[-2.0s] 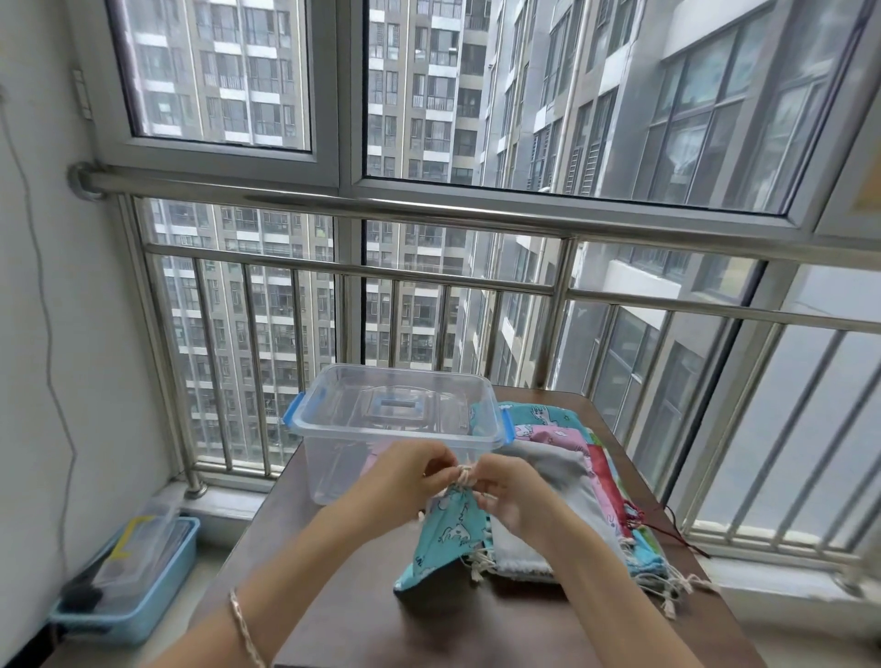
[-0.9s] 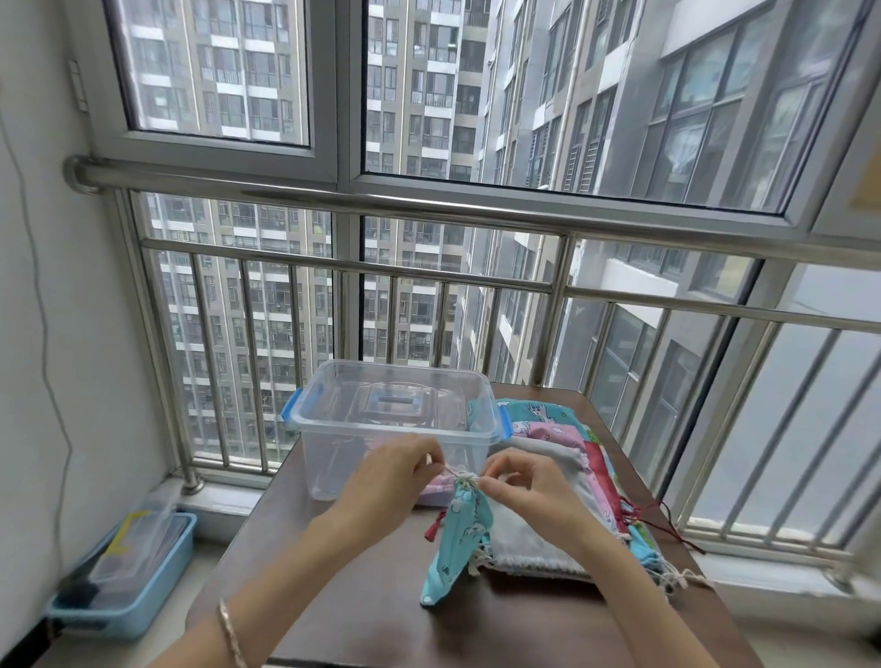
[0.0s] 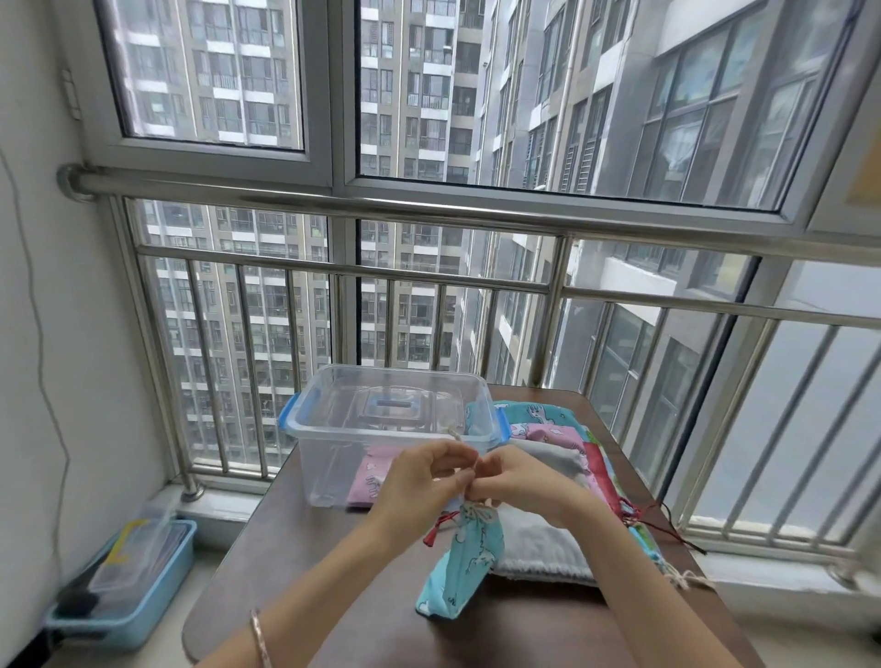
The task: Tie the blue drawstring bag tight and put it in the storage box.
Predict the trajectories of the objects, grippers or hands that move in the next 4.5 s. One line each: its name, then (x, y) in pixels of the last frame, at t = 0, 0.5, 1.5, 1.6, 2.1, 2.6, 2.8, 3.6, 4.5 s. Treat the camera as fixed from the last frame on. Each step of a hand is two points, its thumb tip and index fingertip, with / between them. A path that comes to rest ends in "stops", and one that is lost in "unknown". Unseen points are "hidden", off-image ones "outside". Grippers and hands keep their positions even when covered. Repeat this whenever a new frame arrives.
blue patterned drawstring bag: (463, 562) (464, 561) (451, 556) (452, 557) (455, 558) (462, 549) (466, 543) (467, 506) (407, 457)
left hand: (472, 475)/(479, 459) (475, 473)/(464, 496) (460, 486)/(448, 482) (459, 490)/(446, 477) (467, 488)/(461, 489) (464, 476)/(462, 483) (468, 473)/(473, 484) (445, 448)/(450, 444) (371, 442)/(363, 439)
right hand: (465, 496)/(460, 502) (471, 493)/(464, 490) (460, 489)/(455, 475) (457, 490)/(445, 487) (465, 494)/(463, 504) (464, 475)/(468, 471) (459, 471)/(462, 471) (472, 466)/(469, 461) (440, 434)/(441, 442)

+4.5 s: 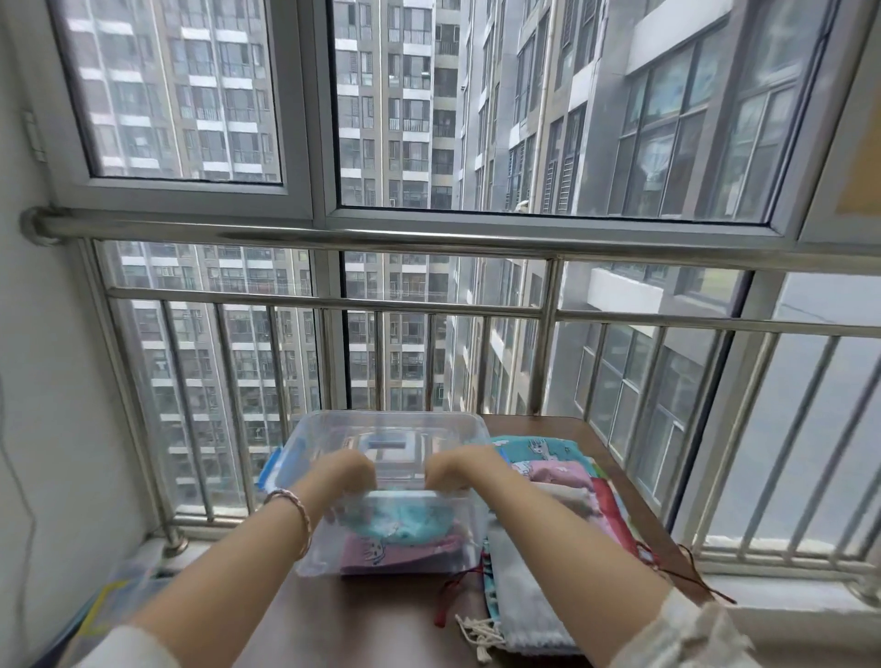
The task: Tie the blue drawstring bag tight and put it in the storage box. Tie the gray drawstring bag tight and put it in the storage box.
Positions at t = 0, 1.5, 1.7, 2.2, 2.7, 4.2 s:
blue patterned drawstring bag: (402, 521) (401, 546) stops
gray drawstring bag: (530, 572) (557, 549) (558, 537) (589, 479) (551, 602) (430, 596)
left hand: (363, 497)/(353, 491) (529, 638)/(526, 596) (532, 591)/(517, 587) (569, 473)/(574, 497) (522, 476)/(503, 509) (436, 388)/(479, 399)
right hand: (437, 482)/(439, 491) (620, 662)/(600, 610) (626, 612)/(616, 608) (648, 455)/(630, 470) (588, 467)/(584, 491) (470, 406)/(441, 453)

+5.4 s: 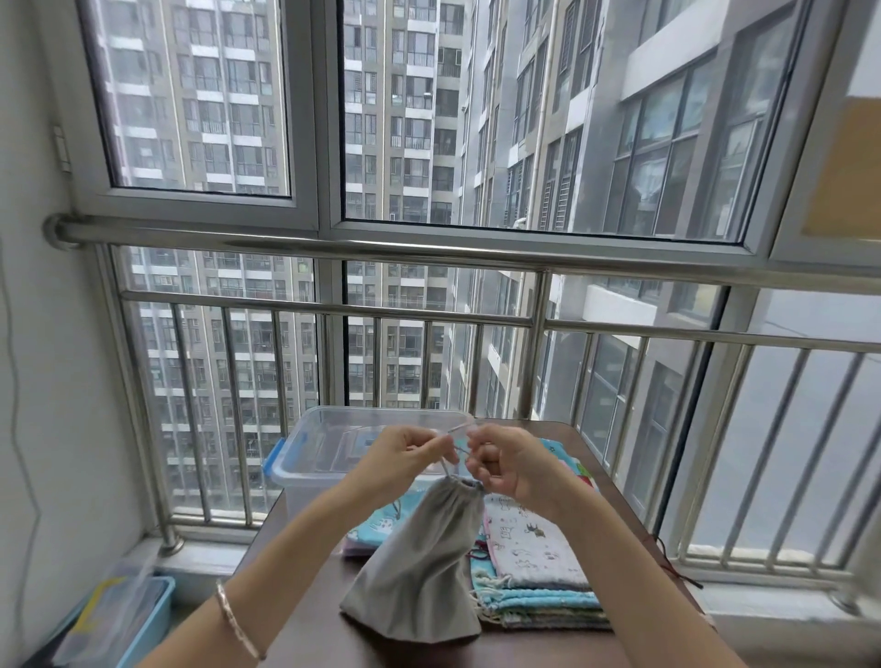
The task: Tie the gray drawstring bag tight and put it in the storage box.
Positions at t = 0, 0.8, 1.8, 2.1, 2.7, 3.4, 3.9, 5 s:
left hand: (454, 440)/(458, 466) (451, 427)/(449, 436) (423, 434)/(426, 451) (464, 414)/(465, 445) (451, 455)/(461, 466) (458, 468)/(450, 483) (463, 469)/(455, 487) (459, 448)/(462, 462)
right hand: (461, 439)/(461, 452) (447, 452)/(448, 436) (459, 476)/(470, 496) (439, 451)/(435, 478) (469, 442)/(457, 449) (462, 482)/(473, 455) (465, 472)/(449, 480) (455, 464)/(470, 472)

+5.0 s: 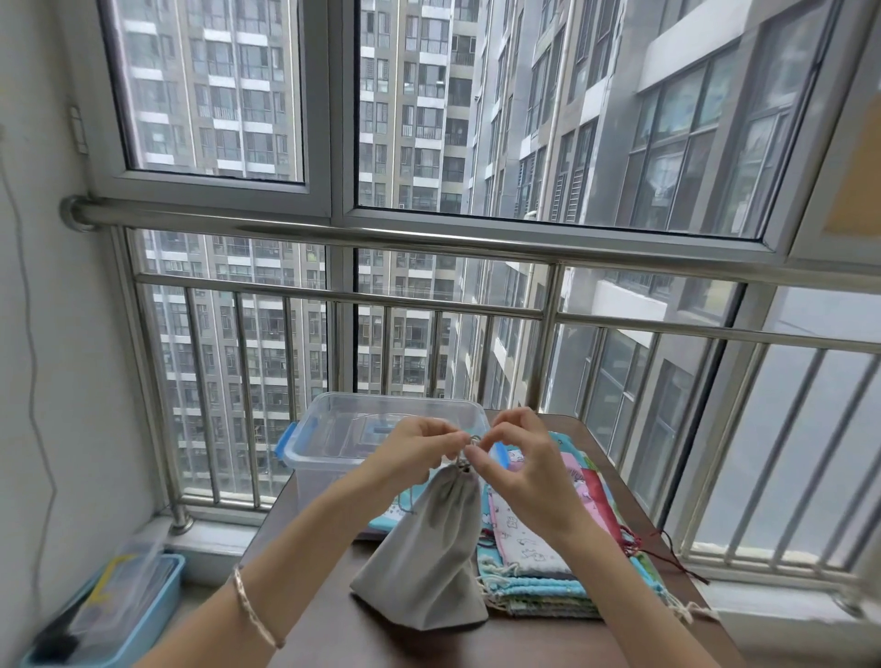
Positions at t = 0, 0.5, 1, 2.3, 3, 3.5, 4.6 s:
gray drawstring bag: (428, 554) (427, 553) (428, 556) (427, 575) stops
left hand: (470, 437)/(473, 450) (442, 428)/(448, 427) (448, 450)/(448, 454) (452, 467)/(461, 463) (457, 477)/(463, 435) (446, 465)/(438, 433) (463, 490)/(454, 500)
right hand: (467, 452)/(481, 460) (483, 461)/(493, 477) (487, 444)/(478, 481) (425, 490)/(428, 515) (452, 493)/(448, 494) (455, 493)/(447, 492) (450, 501)/(448, 502)

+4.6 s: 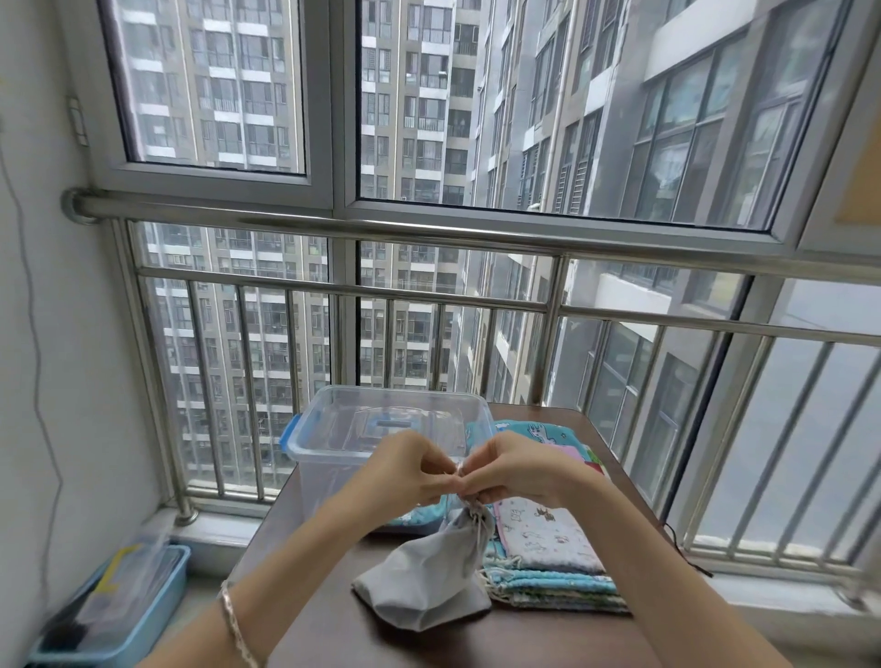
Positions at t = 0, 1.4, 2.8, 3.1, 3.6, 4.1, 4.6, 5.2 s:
gray drawstring bag: (429, 574) (422, 566) (427, 568) (428, 573) (441, 536) (457, 369) (423, 421) (415, 483)
left hand: (467, 483)/(458, 493) (453, 478)/(449, 480) (423, 475)/(417, 492) (424, 467)/(420, 484) (445, 433)/(447, 468) (405, 372)/(413, 377) (391, 442)/(376, 422) (402, 454)/(389, 463)
right hand: (454, 494)/(452, 495) (460, 475)/(458, 486) (496, 488)/(498, 497) (478, 519)/(470, 488) (452, 451)/(446, 445) (509, 285)/(505, 293) (456, 412)/(453, 400) (440, 451)/(440, 457)

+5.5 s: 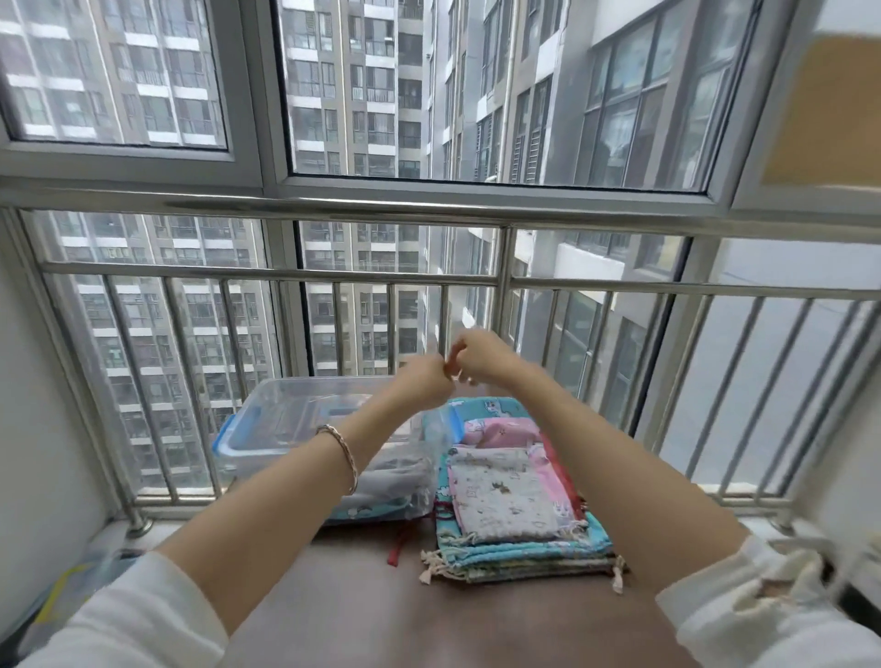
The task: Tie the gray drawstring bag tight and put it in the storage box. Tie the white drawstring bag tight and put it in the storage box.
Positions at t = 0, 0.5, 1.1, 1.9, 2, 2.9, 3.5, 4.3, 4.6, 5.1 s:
white floral drawstring bag: (504, 493) (534, 505) (532, 484) (444, 577) (460, 582) (418, 555) (393, 565) (393, 594) (393, 601) (399, 590)
left hand: (442, 382)/(445, 393) (492, 521)/(490, 510) (503, 416)/(501, 432) (358, 449)/(312, 485) (377, 478)/(340, 503) (379, 462)/(359, 487) (397, 427)/(419, 424) (430, 483)/(400, 456) (434, 484)/(432, 498) (429, 488)/(418, 495)
right hand: (463, 365)/(453, 377) (565, 549)/(571, 538) (555, 411)/(559, 434) (494, 435)/(516, 462) (485, 439)/(505, 466) (524, 439)/(547, 460) (431, 470)/(409, 455) (426, 437)/(423, 466) (427, 433)/(422, 466) (433, 485)/(423, 497)

